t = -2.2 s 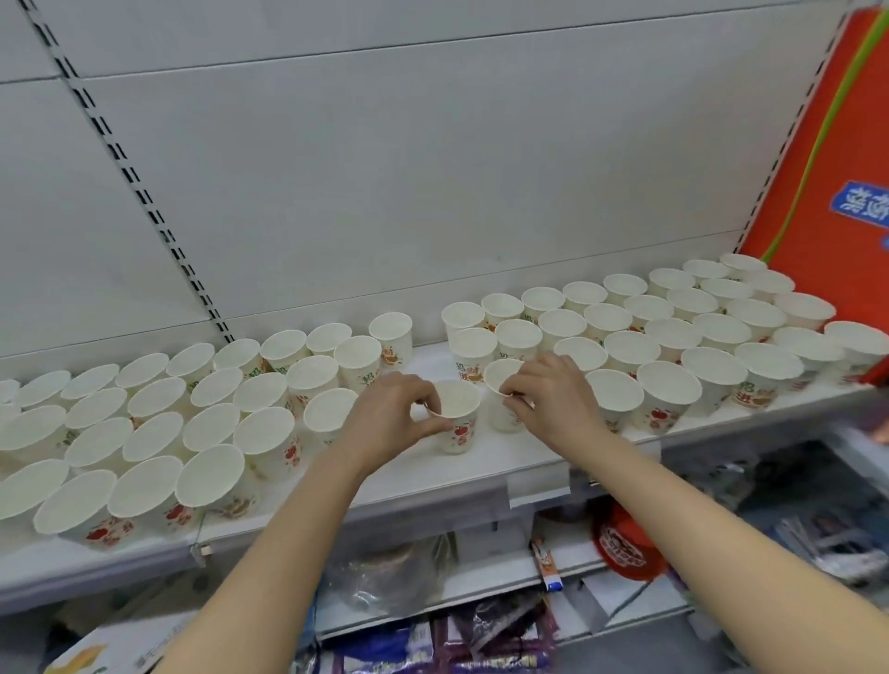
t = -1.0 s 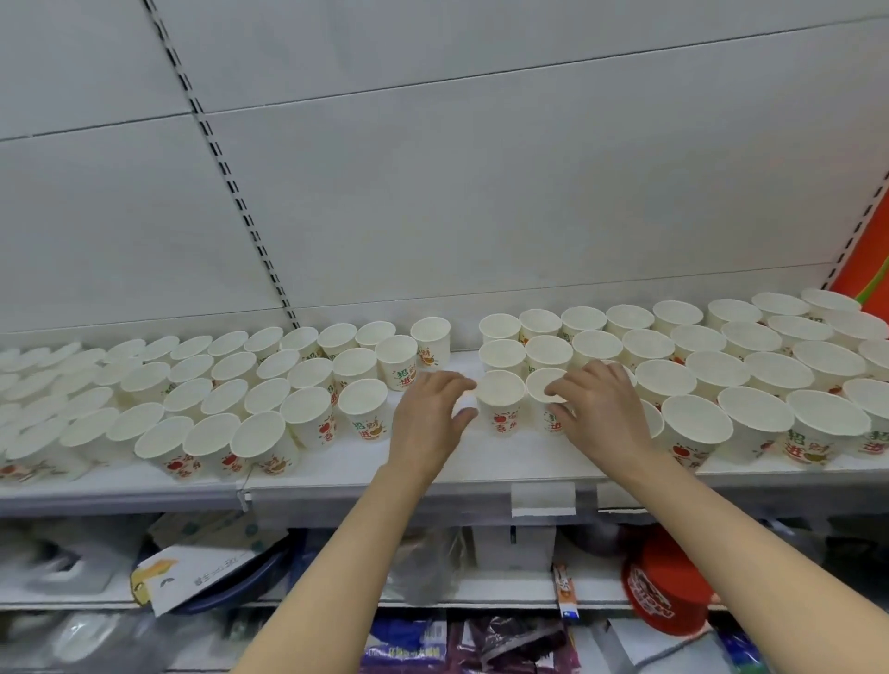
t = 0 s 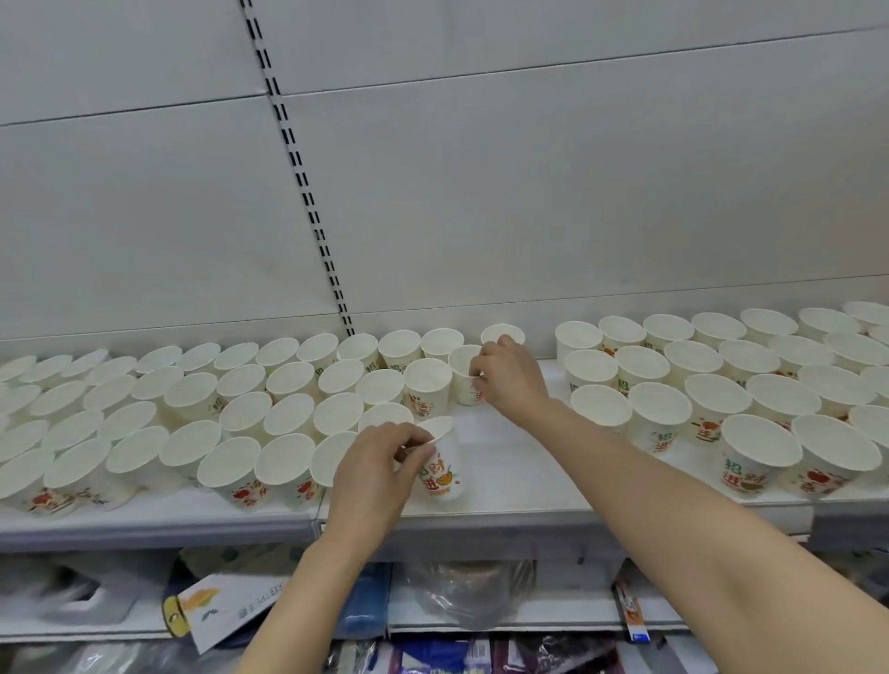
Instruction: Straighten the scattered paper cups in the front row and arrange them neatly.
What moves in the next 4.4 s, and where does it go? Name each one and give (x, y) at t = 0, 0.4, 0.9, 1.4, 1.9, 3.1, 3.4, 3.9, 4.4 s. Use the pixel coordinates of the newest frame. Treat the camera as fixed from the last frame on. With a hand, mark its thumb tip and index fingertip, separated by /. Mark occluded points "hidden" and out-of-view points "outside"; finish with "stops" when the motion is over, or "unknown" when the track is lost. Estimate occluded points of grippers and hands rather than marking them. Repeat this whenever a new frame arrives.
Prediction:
white printed paper cup: (435, 456) (500, 446) (622, 457) (633, 464) (626, 468) stops
white printed paper cup: (468, 374) (546, 393) (695, 458) (697, 462) hidden hidden hidden hidden hidden
white printed paper cup: (442, 343) (442, 343) (442, 343) (442, 343) (442, 343) (479, 353) (486, 351) (480, 340) (480, 340)
white printed paper cup: (501, 336) (501, 336) (501, 336) (501, 336) (501, 336) (510, 351) (518, 350) (530, 338) (530, 338)
white printed paper cup: (428, 385) (428, 385) (428, 385) (428, 385) (428, 385) (428, 385) (428, 385) (428, 385) (461, 375)
left hand: (430, 443)/(432, 444) (495, 440)/(495, 447) (627, 467)/(620, 468) (639, 476)/(634, 473) (513, 407)/(512, 401) (477, 358)/(477, 353) (482, 354)/(483, 352) (410, 344)/(417, 345) (395, 355)/(401, 344)
right hand: (481, 375)/(477, 374) (546, 394)/(549, 396) (690, 464)/(691, 465) (689, 477)/(691, 470) (634, 410)/(633, 414) (504, 360)/(515, 351) (530, 353)/(532, 354) (479, 363)/(478, 360) (483, 378)/(482, 377)

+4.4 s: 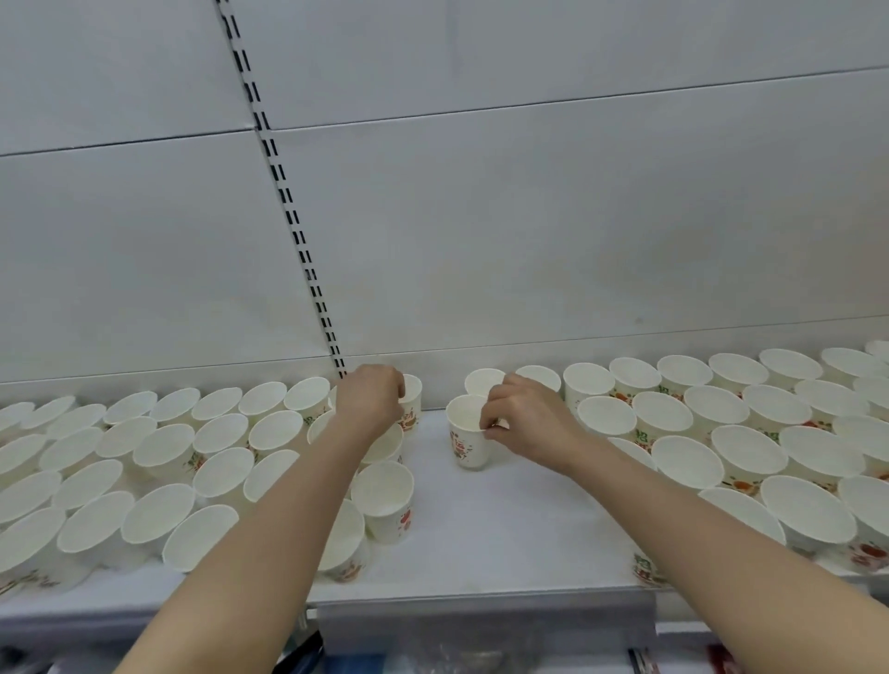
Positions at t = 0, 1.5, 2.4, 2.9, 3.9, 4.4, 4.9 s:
white printed paper cup: (469, 431) (548, 435) (552, 421) stops
white printed paper cup: (406, 400) (503, 433) (497, 421) stops
white printed paper cup: (343, 542) (343, 542) (366, 537) (482, 490) (490, 475) stops
white printed paper cup: (383, 499) (383, 499) (416, 486) (536, 477) (557, 477) stops
white printed paper cup: (268, 539) (268, 539) (268, 539) (268, 539) (266, 533) (238, 576) (397, 559)
white printed paper cup: (331, 483) (331, 483) (331, 483) (331, 483) (331, 483) (330, 497) (492, 558)
left hand: (394, 403)/(401, 390) (489, 442)/(490, 420) (369, 557)/(359, 559) (482, 485)/(476, 483) (274, 560)/(270, 557) (236, 576)/(229, 570) (401, 559)/(395, 561)
right hand: (491, 430)/(491, 429) (543, 429)/(538, 422) (438, 506)/(441, 504) (555, 507)/(551, 503) (401, 531)/(403, 529) (342, 510)/(345, 504) (507, 576)/(509, 572)

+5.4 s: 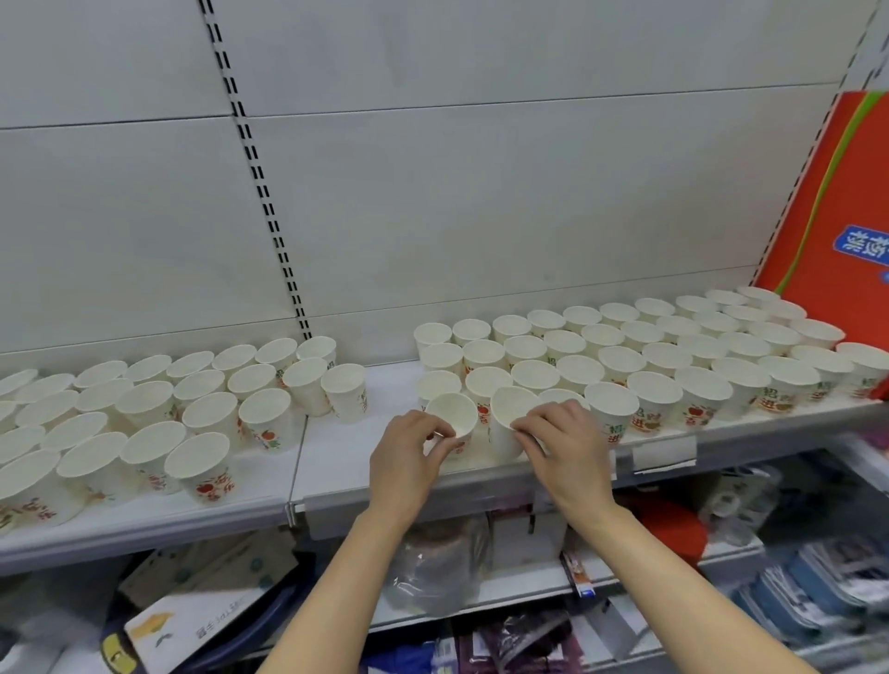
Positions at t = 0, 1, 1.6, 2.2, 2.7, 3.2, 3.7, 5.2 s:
white printed paper cup: (276, 353) (276, 353) (276, 353) (287, 357) (293, 361) (345, 352) (353, 353) (343, 346)
white printed paper cup: (317, 350) (317, 350) (317, 350) (317, 350) (314, 349) (373, 344) (380, 347) (384, 341)
white printed paper cup: (307, 384) (307, 384) (307, 384) (307, 384) (307, 384) (307, 384) (307, 384) (353, 386)
white printed paper cup: (344, 389) (344, 389) (344, 389) (344, 389) (344, 389) (344, 389) (344, 389) (390, 379)
left hand: (459, 438)/(453, 432) (477, 443)/(452, 388) (387, 409)/(382, 395) (270, 344)/(281, 345) (283, 357)/(284, 356) (336, 331)/(336, 336) (351, 343)/(349, 344) (355, 390)/(354, 374)
right hand: (517, 423)/(519, 424) (507, 421)/(507, 421) (472, 401)/(472, 401) (339, 365)/(340, 366) (342, 353)/(331, 351) (395, 338)/(391, 344) (384, 341)/(384, 340) (390, 373)/(391, 370)

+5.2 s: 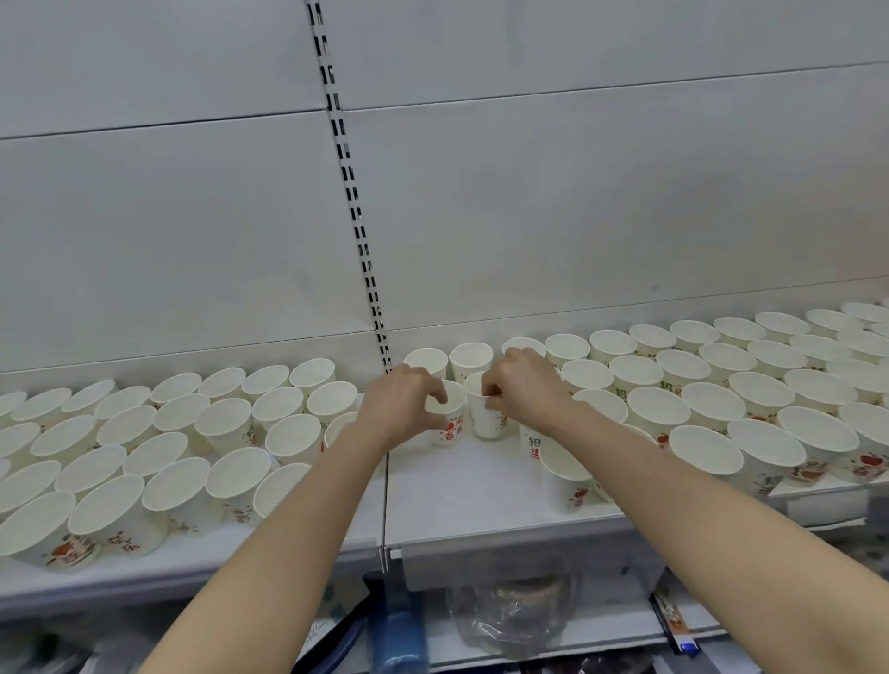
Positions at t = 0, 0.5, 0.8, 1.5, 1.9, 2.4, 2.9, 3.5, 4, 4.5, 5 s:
white printed paper cup: (444, 411) (445, 407) (441, 402) (434, 391) stops
white printed paper cup: (281, 492) (281, 492) (281, 492) (286, 490) (289, 489) (386, 459) (433, 439) (439, 428) stops
white printed paper cup: (340, 429) (340, 429) (340, 429) (340, 429) (347, 442) (457, 442) (479, 439) (489, 430) stops
white printed paper cup: (240, 479) (240, 479) (240, 479) (240, 479) (240, 479) (240, 479) (240, 479) (240, 479) (244, 482) (177, 499) (297, 490)
white printed paper cup: (294, 439) (294, 439) (294, 439) (294, 439) (294, 439) (294, 439) (294, 439) (294, 439) (294, 439) (297, 447) (407, 481)
left hand: (447, 416)/(445, 397) (451, 404)/(446, 399) (440, 398)/(439, 396) (338, 476)/(325, 472) (297, 509)/(286, 507) (386, 461)/(381, 462) (434, 444)/(434, 441) (429, 448)/(425, 429) (238, 498)/(237, 491) (178, 483)/(179, 482) (298, 473)/(301, 470)
right hand: (486, 398)/(486, 394) (499, 411)/(488, 410) (498, 393)/(489, 398) (420, 425)/(420, 425) (366, 465)/(365, 451) (468, 452)/(473, 452) (485, 451)/(493, 447) (491, 447)/(495, 438) (399, 485)/(402, 486) (302, 468)/(302, 458) (414, 498)/(420, 496)

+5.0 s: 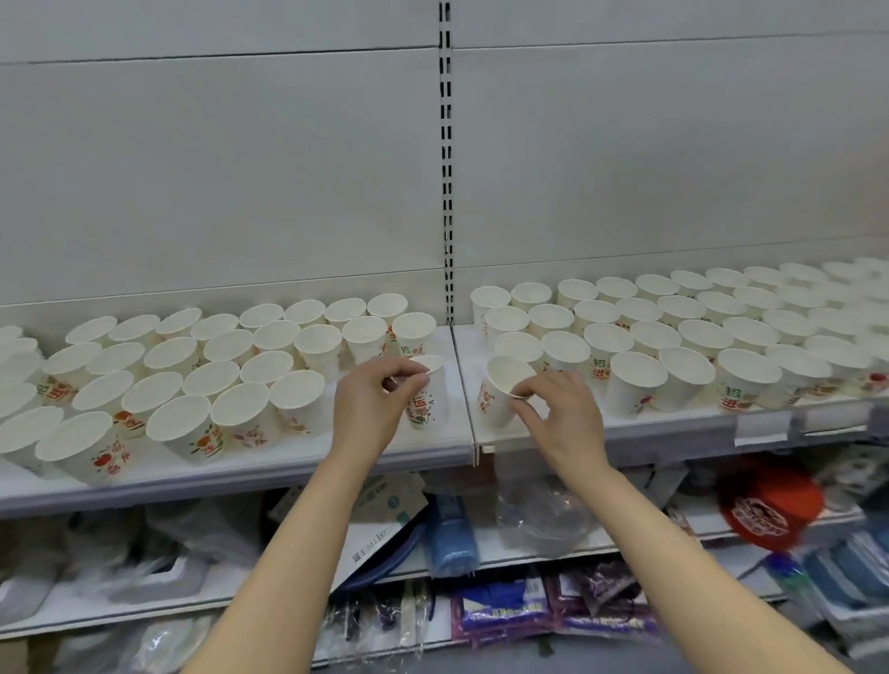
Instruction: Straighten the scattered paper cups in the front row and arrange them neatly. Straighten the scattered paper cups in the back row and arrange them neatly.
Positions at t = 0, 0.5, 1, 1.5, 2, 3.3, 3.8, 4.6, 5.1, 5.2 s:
white printed paper cup: (683, 375) (683, 375) (683, 375) (683, 375) (683, 375) (668, 376) (659, 379) stops
white printed paper cup: (424, 389) (536, 394) (533, 394) (551, 395) (554, 393) (527, 391) (527, 391) (526, 395) stops
white printed paper cup: (504, 389) (576, 389) (582, 392) (586, 393) (592, 391) hidden hidden (585, 396) stops
left hand: (423, 375)/(426, 373) (546, 383)/(545, 378) (541, 401)/(535, 391) (578, 398)/(576, 380) (573, 380)/(572, 369) (648, 385)/(642, 378) (646, 391)/(639, 380) (548, 400)/(539, 381) (553, 396)/(541, 384) (536, 390)/(525, 376)
right hand: (514, 401)/(519, 399) (589, 399)/(592, 398) (577, 407)/(589, 401) (597, 399)/(593, 389) (607, 396)/(596, 393) (698, 386)/(690, 381) (701, 384)/(689, 382) (625, 394)/(624, 375) (586, 399)/(587, 389) (582, 391)/(584, 382)

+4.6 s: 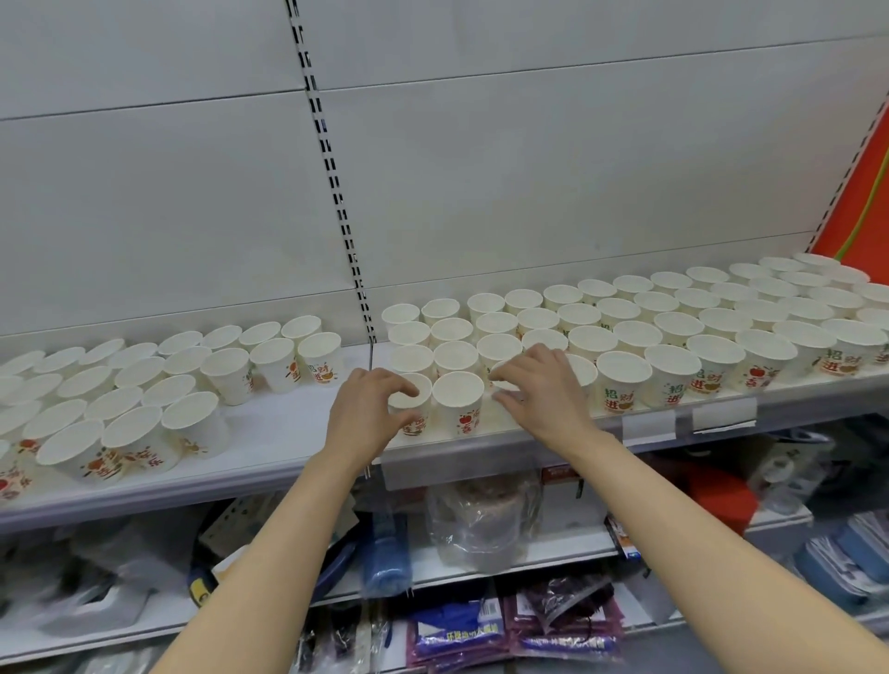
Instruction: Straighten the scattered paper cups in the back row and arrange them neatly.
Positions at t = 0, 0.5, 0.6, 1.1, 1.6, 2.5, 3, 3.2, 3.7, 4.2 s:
white printed paper cup: (321, 357) (321, 357) (321, 357) (321, 357) (316, 355) (355, 335) (358, 327) stops
white printed paper cup: (275, 363) (275, 363) (275, 363) (275, 363) (275, 357) (305, 363) (337, 351) (354, 352) (356, 349) (347, 347)
white printed paper cup: (301, 328) (301, 328) (301, 328) (301, 328) (301, 328) (301, 328) (301, 328) (307, 335) (326, 334) (315, 335)
left hand: (422, 408)/(416, 390) (426, 403)/(418, 393) (407, 398)/(401, 386) (264, 363)/(267, 361) (275, 360)/(273, 362) (304, 361)/(307, 360) (318, 340)/(318, 321) (304, 343)/(306, 331) (316, 336)/(323, 336) (274, 337)/(279, 326)
right hand: (497, 399)/(495, 380) (458, 405)/(461, 395) (449, 397)/(455, 388) (346, 365)/(347, 357) (332, 367)/(325, 359) (368, 337)/(358, 333) (357, 352)/(353, 345) (376, 357)/(373, 355) (384, 359)/(378, 357) (349, 359)/(353, 351)

